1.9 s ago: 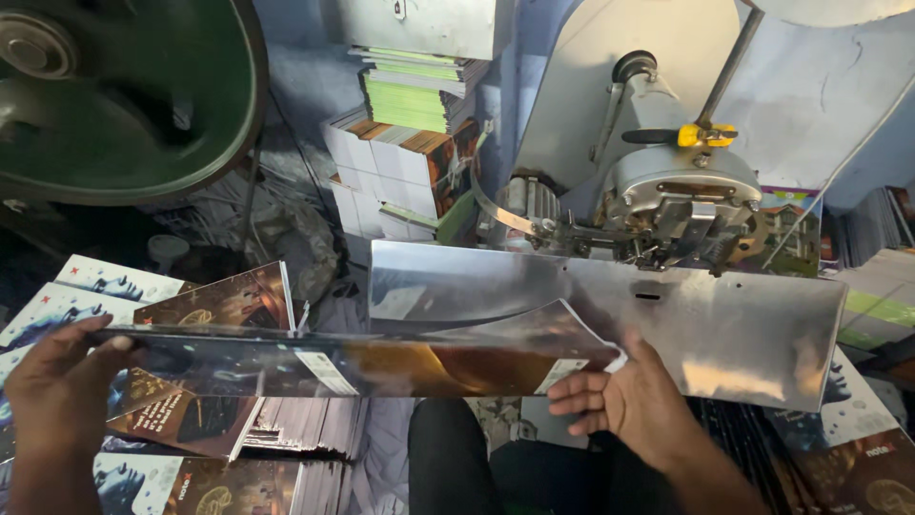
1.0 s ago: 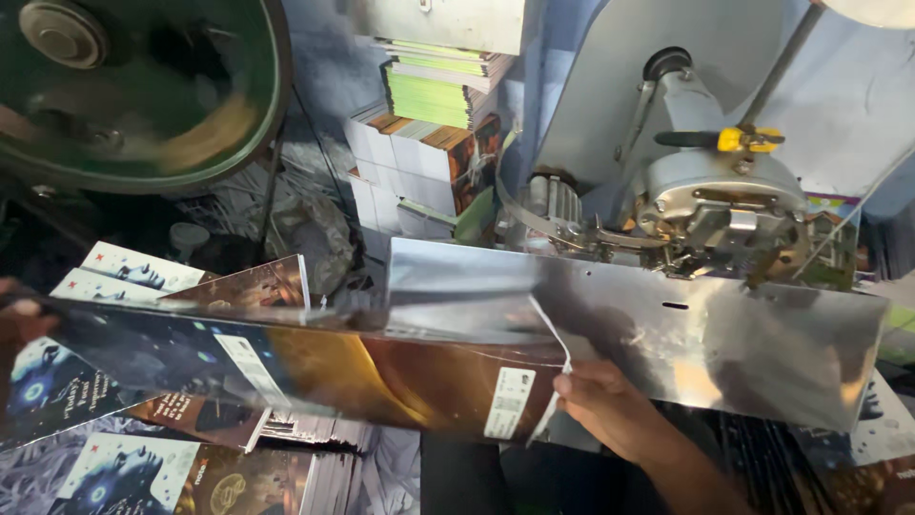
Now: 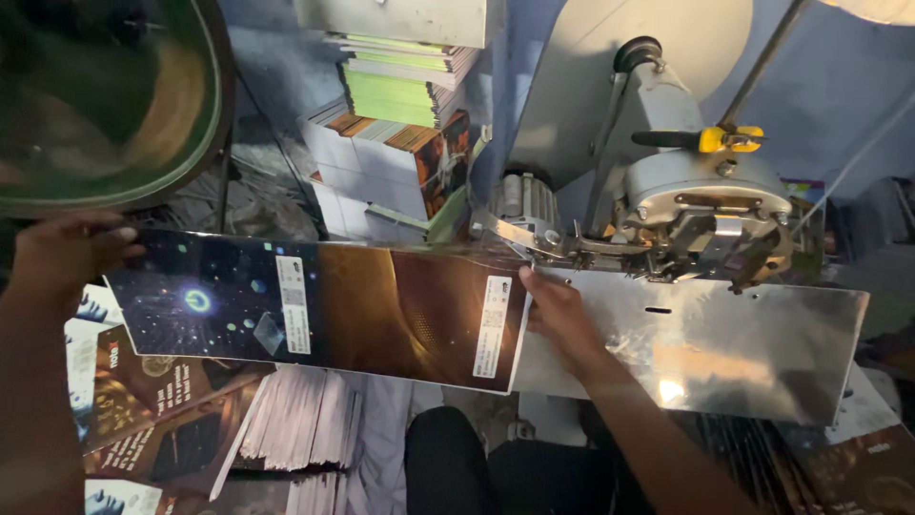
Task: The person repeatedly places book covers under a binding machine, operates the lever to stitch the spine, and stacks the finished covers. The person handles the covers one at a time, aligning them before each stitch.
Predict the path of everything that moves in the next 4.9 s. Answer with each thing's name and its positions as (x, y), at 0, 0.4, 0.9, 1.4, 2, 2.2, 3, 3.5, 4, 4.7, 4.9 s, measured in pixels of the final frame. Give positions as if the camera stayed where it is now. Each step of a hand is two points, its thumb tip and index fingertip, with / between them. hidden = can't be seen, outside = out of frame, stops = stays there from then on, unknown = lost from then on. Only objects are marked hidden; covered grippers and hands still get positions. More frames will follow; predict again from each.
long blue and brown covered booklet: (322, 308) (358, 305) (408, 313) (456, 320) (482, 319) (489, 321) (493, 321) (517, 326) (554, 328) (568, 329) (584, 331)
left hand: (125, 235)/(118, 221) (191, 235)/(187, 226) (261, 237)/(257, 226) (310, 242)/(304, 229) (334, 244)/(329, 233) (341, 244)/(337, 234) (343, 244)/(338, 235) (366, 247)/(356, 232) (400, 254)/(388, 235) (414, 255)/(401, 238) (429, 256)/(415, 236)
right hand: (529, 279)/(512, 286) (551, 281)/(547, 292) (598, 281)/(597, 297) (655, 285)/(648, 292) (675, 293)/(716, 275) (684, 297)/(699, 264) (691, 299)/(702, 270) (717, 304)/(727, 277) (761, 303)/(771, 272) (743, 296)/(767, 273) (696, 295)/(705, 269)

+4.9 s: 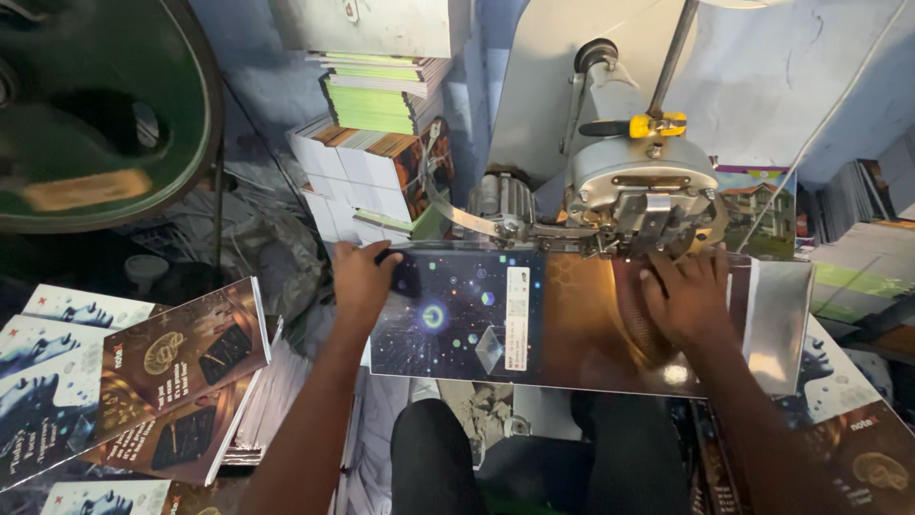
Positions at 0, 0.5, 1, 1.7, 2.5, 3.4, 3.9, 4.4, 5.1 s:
long blue and brown covered booklet: (546, 318) (577, 317) (592, 318) (626, 320) (654, 323) (730, 325) (738, 328) (781, 329) (796, 322)
left hand: (398, 256)/(384, 238) (423, 261)/(407, 243) (437, 263)/(419, 244) (449, 277)/(445, 259) (474, 285)/(476, 268) (530, 311)/(541, 272) (537, 312)/(546, 271) (565, 321)/(579, 285) (562, 323)/(584, 288)
right hand: (649, 277)/(656, 252) (678, 280)/(689, 256) (694, 281)/(704, 252) (646, 280)/(652, 254) (665, 277)/(678, 261) (676, 284)/(690, 263) (662, 280)/(681, 257) (646, 285)/(660, 252) (663, 284)/(678, 261)

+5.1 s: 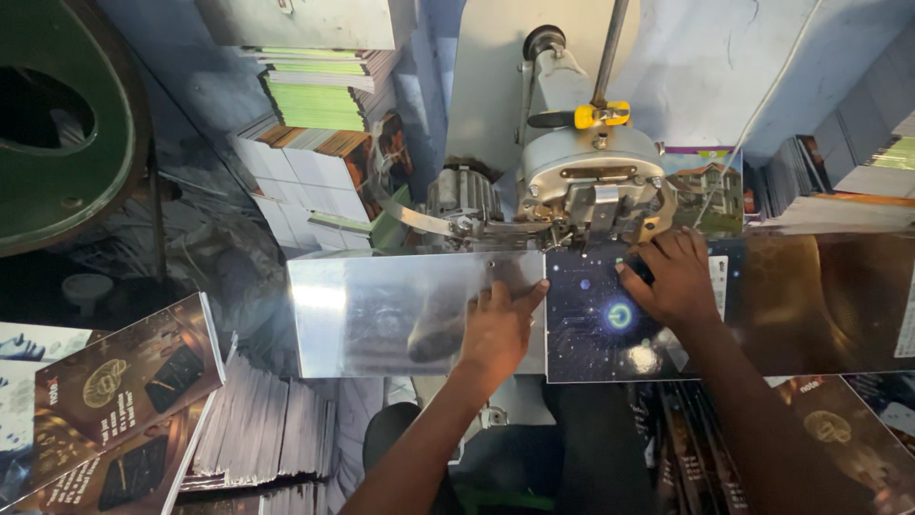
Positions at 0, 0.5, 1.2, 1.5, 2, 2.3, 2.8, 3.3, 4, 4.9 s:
long blue and brown covered booklet: (746, 308) (747, 311) (813, 319) (850, 332) outside outside (850, 399) (830, 403) stops
left hand: (527, 321)/(546, 285) (526, 323)/(544, 286) (527, 324)/(543, 284) (527, 324)/(544, 285) (534, 326)/(550, 285) (536, 325)/(552, 284) (536, 327)/(551, 285) (532, 326)/(547, 284) (494, 337)/(499, 304) (228, 406)/(163, 370)
right hand: (622, 275)/(635, 251) (688, 290)/(676, 234) (787, 286)/(782, 252) (868, 327)/(881, 320) outside outside (793, 398)/(801, 365) (755, 313)/(772, 278) (567, 313)/(573, 269) (563, 323)/(576, 277)

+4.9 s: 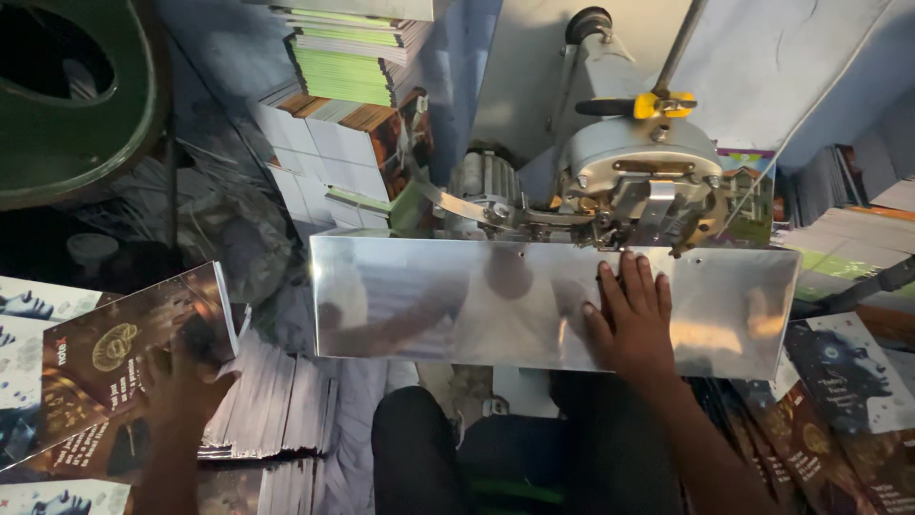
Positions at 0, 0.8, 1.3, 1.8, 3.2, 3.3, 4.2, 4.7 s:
long blue and brown covered booklet: (46, 386) (71, 395) (108, 425) (100, 450) (232, 394) (239, 386) (271, 375) (278, 374)
left hand: (240, 373)/(176, 332) (245, 383)/(211, 368) (242, 418)/(223, 402) (222, 447)/(216, 429) (296, 310)/(264, 265) (312, 300)/(295, 262) (317, 303)/(311, 288) (327, 301)/(321, 283)
right hand: (590, 311)/(606, 266) (587, 312)/(606, 268) (527, 328)/(540, 289) (294, 399)/(303, 404) (399, 349)/(391, 329) (409, 345)/(399, 323) (428, 347)/(450, 285) (452, 372)/(444, 345)

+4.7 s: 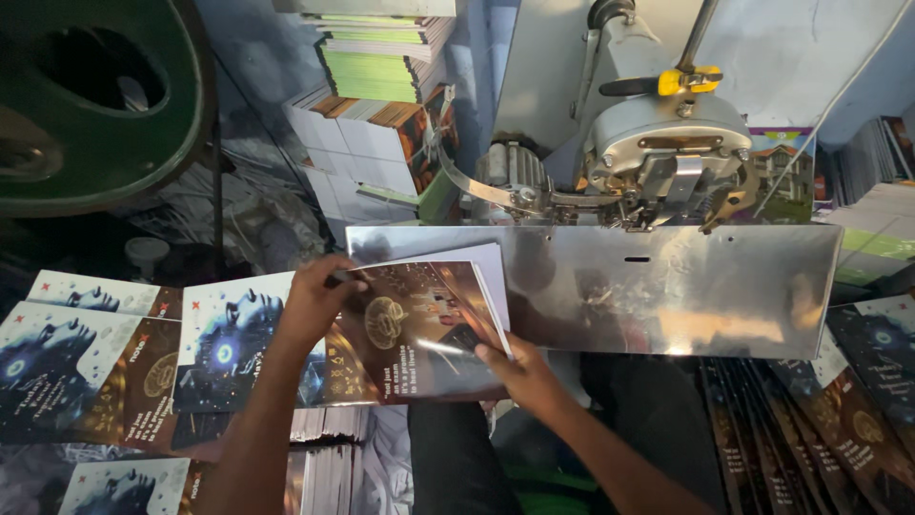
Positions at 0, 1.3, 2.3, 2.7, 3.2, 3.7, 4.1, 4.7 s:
long blue and brown covered booklet: (327, 338) (400, 317) (372, 307) (361, 310) (270, 313) (255, 258) (314, 264) (392, 285)
left hand: (361, 286)/(356, 269) (193, 308)/(202, 309) (115, 288)/(96, 268) (108, 276)/(93, 254) (17, 271)/outside (21, 214)/(11, 196) (111, 199)/(106, 179) (240, 231)/(236, 217)
right hand: (483, 353)/(474, 328) (603, 339)/(584, 347) (703, 262)/(607, 288) (635, 294)/(617, 287) (537, 335)/(517, 333) (486, 284)/(476, 280) (516, 245)/(502, 252) (578, 234)/(581, 258)

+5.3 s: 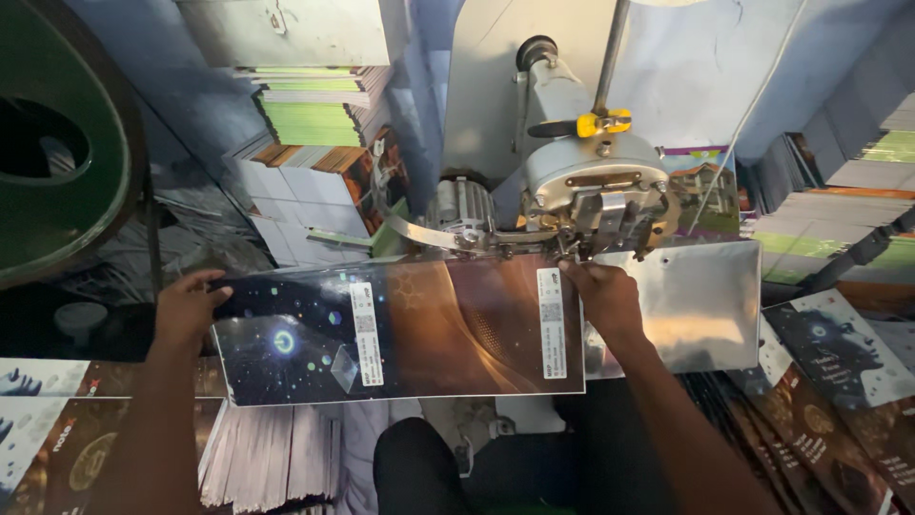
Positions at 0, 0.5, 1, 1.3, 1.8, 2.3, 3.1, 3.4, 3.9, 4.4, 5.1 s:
long blue and brown covered booklet: (389, 330) (420, 331) (421, 333) (421, 335) (422, 333) (427, 335) (439, 331) (461, 327) (485, 327) (494, 328) (525, 324)
left hand: (231, 292)/(223, 274) (255, 292)/(249, 274) (257, 296)/(249, 277) (257, 299)/(249, 277) (255, 293)/(233, 278) (263, 298)/(252, 275) (273, 294)/(261, 272) (298, 288)/(285, 268) (320, 289)/(306, 268) (327, 291)/(312, 269) (359, 287)/(341, 263)
right hand: (565, 265)/(571, 287) (595, 261)/(601, 288) (594, 280)/(606, 244) (596, 284)/(602, 245) (596, 286)/(602, 245) (602, 290)/(610, 252) (615, 286)/(622, 245) (641, 284)/(648, 250) (663, 282)/(669, 243) (671, 281)/(677, 240) (607, 284)/(616, 245)

